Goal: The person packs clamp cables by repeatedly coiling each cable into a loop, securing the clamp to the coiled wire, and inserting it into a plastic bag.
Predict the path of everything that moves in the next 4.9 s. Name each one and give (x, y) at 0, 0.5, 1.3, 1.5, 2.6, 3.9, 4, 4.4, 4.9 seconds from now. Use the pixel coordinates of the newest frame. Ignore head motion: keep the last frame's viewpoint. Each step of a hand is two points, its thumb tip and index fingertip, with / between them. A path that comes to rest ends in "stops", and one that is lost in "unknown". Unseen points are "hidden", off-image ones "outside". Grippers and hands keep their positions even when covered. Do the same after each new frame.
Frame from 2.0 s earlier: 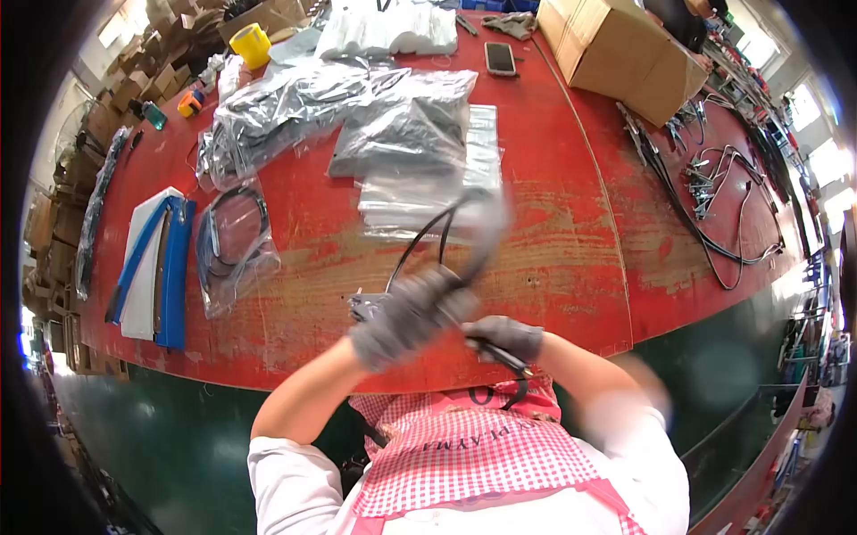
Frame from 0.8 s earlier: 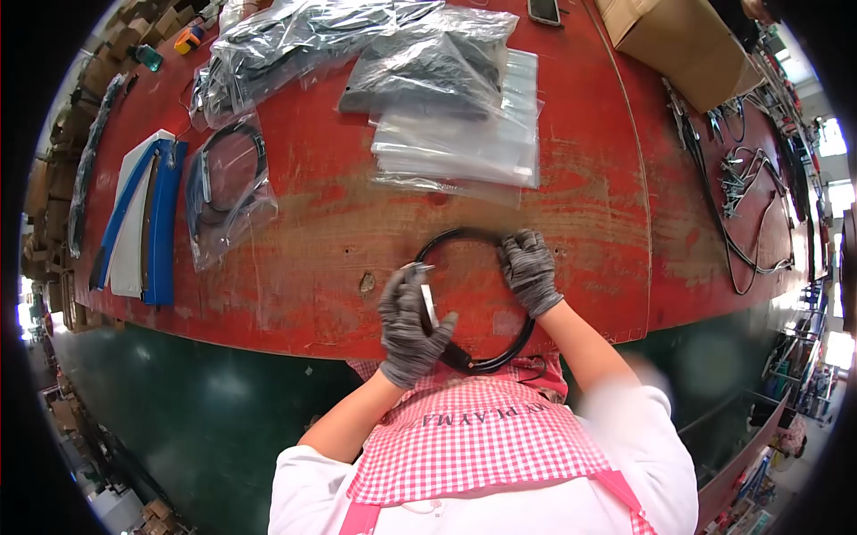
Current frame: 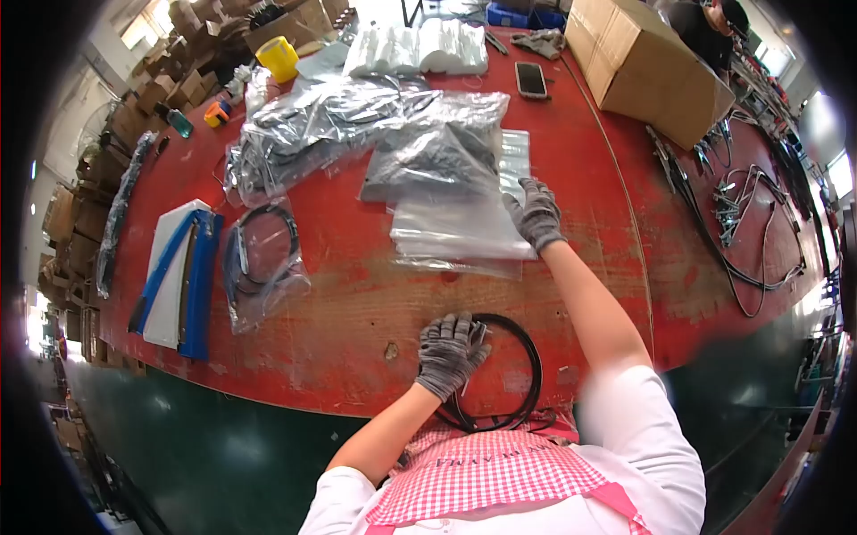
black cable with metal clamp: (487, 372) (479, 373) (479, 373) (479, 373) (439, 405) (257, 245) stops
clear plastic bag: (462, 227) (461, 230) (464, 237) (472, 234) (480, 391) (257, 259) stops
left hand: (484, 348)/(466, 316) (451, 257)/(452, 259) (435, 247)/(433, 229) (413, 254)/(412, 244) (318, 436)/(319, 421) (530, 381)/(537, 368) (531, 380)/(540, 370) (526, 381)/(532, 370) (578, 258)/(585, 239)
right hand: (507, 196)/(518, 180) (474, 280)/(476, 275) (499, 264)/(492, 253) (521, 266)/(510, 252) (602, 360)/(587, 346) (672, 227)/(683, 220) (678, 224)/(690, 215) (676, 191)/(680, 190) (635, 253)/(634, 242)

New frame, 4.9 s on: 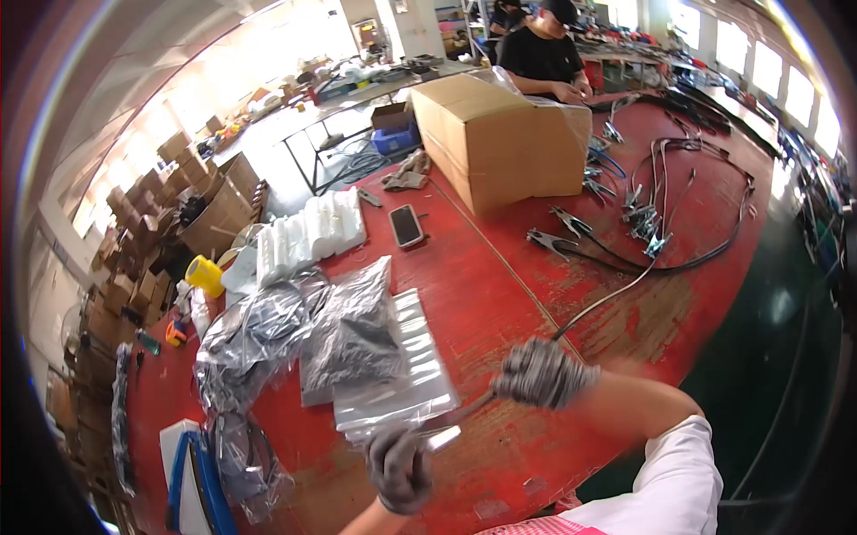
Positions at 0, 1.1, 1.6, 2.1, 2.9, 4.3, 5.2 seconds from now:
black cable with metal clamp: (556, 337) outside (365, 485) (442, 504) (434, 518) stops
left hand: (425, 445)/(417, 435) (352, 505)/(361, 521) (370, 504)/(369, 504) outside (440, 515)/(427, 500) (416, 490)/(407, 477) (389, 456)/(398, 455)
right hand: (508, 393)/(502, 385) (412, 489)/(420, 478) (460, 514)/(470, 517) (508, 502)/(506, 506) (470, 475)/(451, 459) (400, 401)/(404, 390) (391, 441)/(396, 435)

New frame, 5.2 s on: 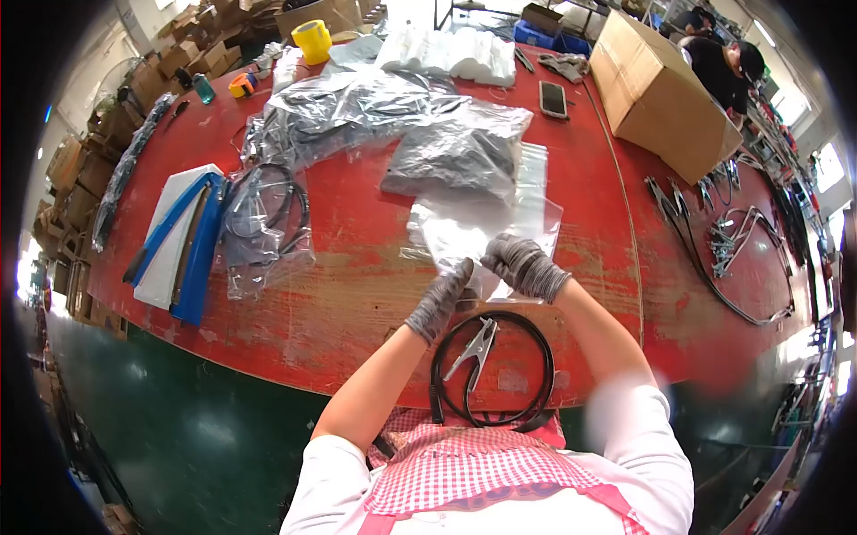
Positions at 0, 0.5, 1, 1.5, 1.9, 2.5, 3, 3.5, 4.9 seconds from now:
black cable with metal clamp: (493, 370) (493, 370) (493, 370) (493, 370) (493, 370) (433, 370) (278, 196) stops
black cable with metal clamp: (710, 284) (710, 284) (710, 284) (710, 284) (710, 284) (710, 284) (710, 284) (710, 284) (527, 286)
clear plastic bag: (485, 241) (484, 250) (485, 254) (504, 320) (477, 347) (426, 345) (278, 206) stops
left hand: (473, 271)/(477, 276) (483, 281)/(479, 272) (449, 279)/(448, 274) (437, 375)/(431, 374) (419, 408)/(414, 399) (254, 338)/(266, 319) (220, 285)/(221, 284) (509, 373)/(517, 364) (448, 285)/(443, 295)
right hand: (487, 255)/(491, 254) (509, 253)/(518, 251) (556, 284)/(552, 270) (551, 385)/(543, 362) (529, 409)/(515, 384) (504, 278)/(479, 265) (347, 295)/(340, 285) (603, 255)/(603, 251) (587, 291)/(597, 285)

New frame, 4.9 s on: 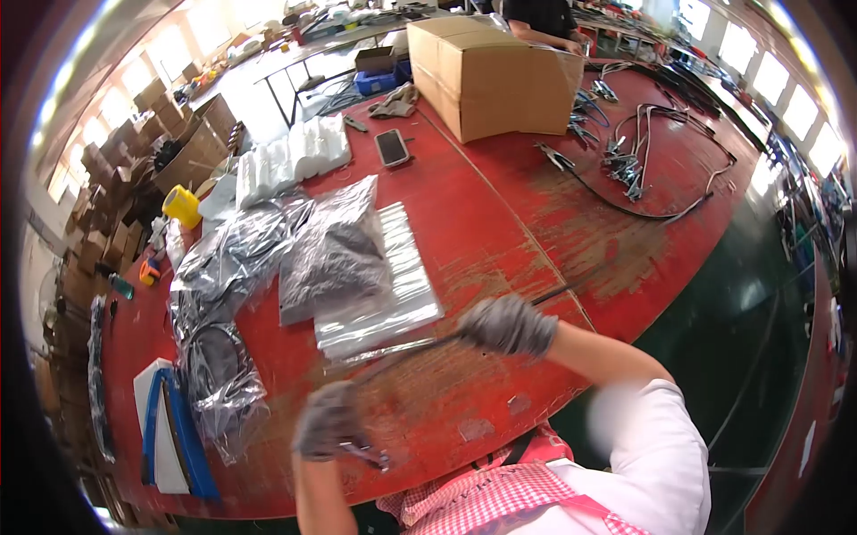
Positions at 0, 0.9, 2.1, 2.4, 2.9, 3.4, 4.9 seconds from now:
black cable with metal clamp: (435, 345) (343, 403) (426, 421) (428, 423) (416, 426) (413, 425) (405, 435)
left hand: (343, 398)/(344, 408) (255, 418)/(279, 427) (449, 481)/(454, 466) (404, 503)/(386, 489) (404, 432)/(396, 414) (395, 416)/(385, 409) (400, 420)/(375, 392)
right hand: (469, 334)/(479, 321) (484, 321)/(492, 312) (445, 384)/(436, 362) (442, 383)/(427, 368) (440, 385)/(424, 372) (438, 383)/(423, 371) (383, 324)/(382, 312)

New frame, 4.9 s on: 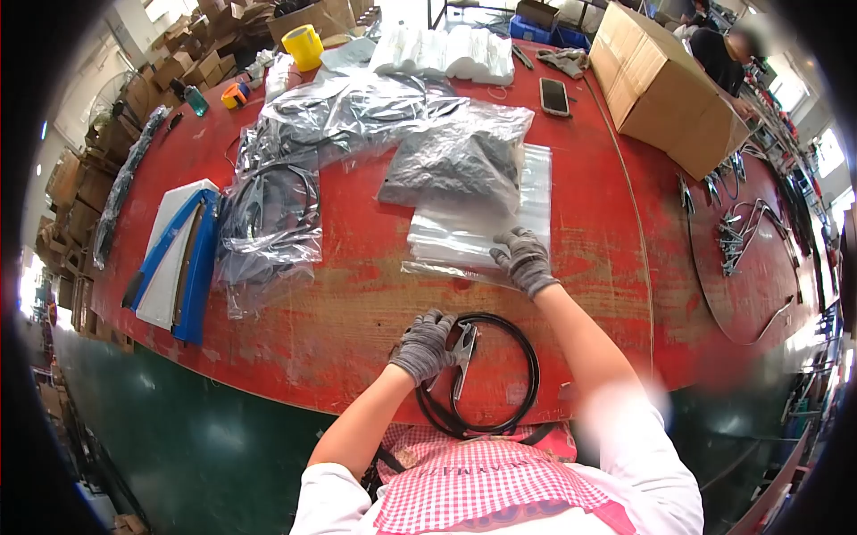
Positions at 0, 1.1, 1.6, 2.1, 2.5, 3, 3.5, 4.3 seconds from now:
black cable with metal clamp: (478, 374) (497, 379) (497, 379) (497, 379) (475, 385) (438, 378) (277, 171) (277, 171)
clear plastic bag: (471, 235) (485, 252) (488, 261) (508, 326) (474, 366) (457, 362) (276, 183) (276, 183)
left hand: (461, 354)/(449, 314) (461, 295)/(451, 291) (459, 290)/(456, 282) (434, 376)/(445, 354) (435, 448)/(438, 436) (265, 402)/(275, 389) (168, 277)/(167, 269) (512, 391)/(522, 384)
right hand: (497, 251)/(500, 239) (511, 262)/(519, 261) (547, 288)/(543, 262) (559, 393)/(541, 371) (527, 435)/(515, 413) (559, 337)/(528, 319) (326, 259)/(316, 249) (668, 259)/(677, 253)

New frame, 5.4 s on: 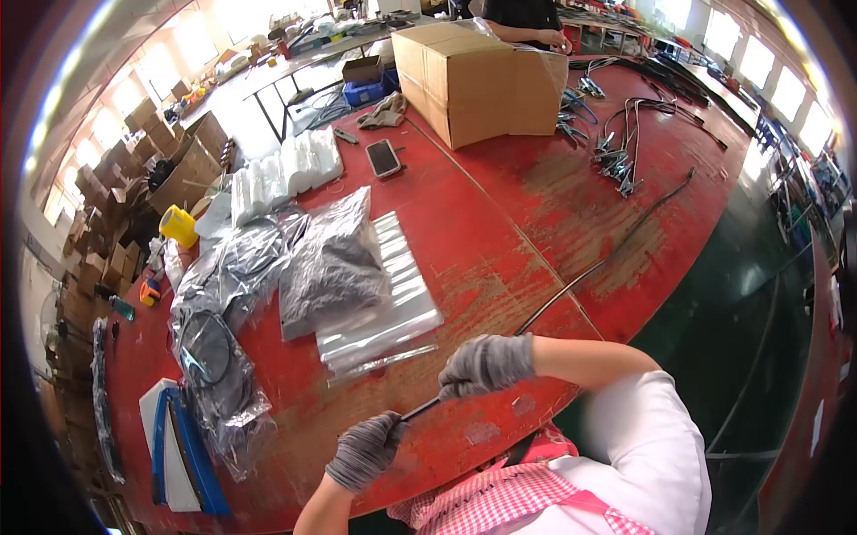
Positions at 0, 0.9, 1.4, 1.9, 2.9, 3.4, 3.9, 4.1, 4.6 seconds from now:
black cable with metal clamp: (522, 328) (366, 323) (398, 450) (360, 392) (442, 429) (443, 428) (444, 430) (445, 427) (457, 434)
left hand: (410, 429)/(404, 427) (204, 444)/(216, 450) (302, 424)/(328, 447) (337, 432)/(337, 428) (449, 501)/(450, 486) (435, 437)/(411, 416) (448, 439)/(421, 415) (436, 425)/(411, 400) (420, 423)/(387, 408)
right hand: (447, 398)/(455, 390) (498, 331)/(511, 327) (434, 364)/(442, 351) (451, 432)/(465, 432) (437, 390)/(425, 375) (437, 389)/(422, 377) (435, 389)/(425, 379) (434, 385)/(426, 376) (457, 409)/(452, 382)

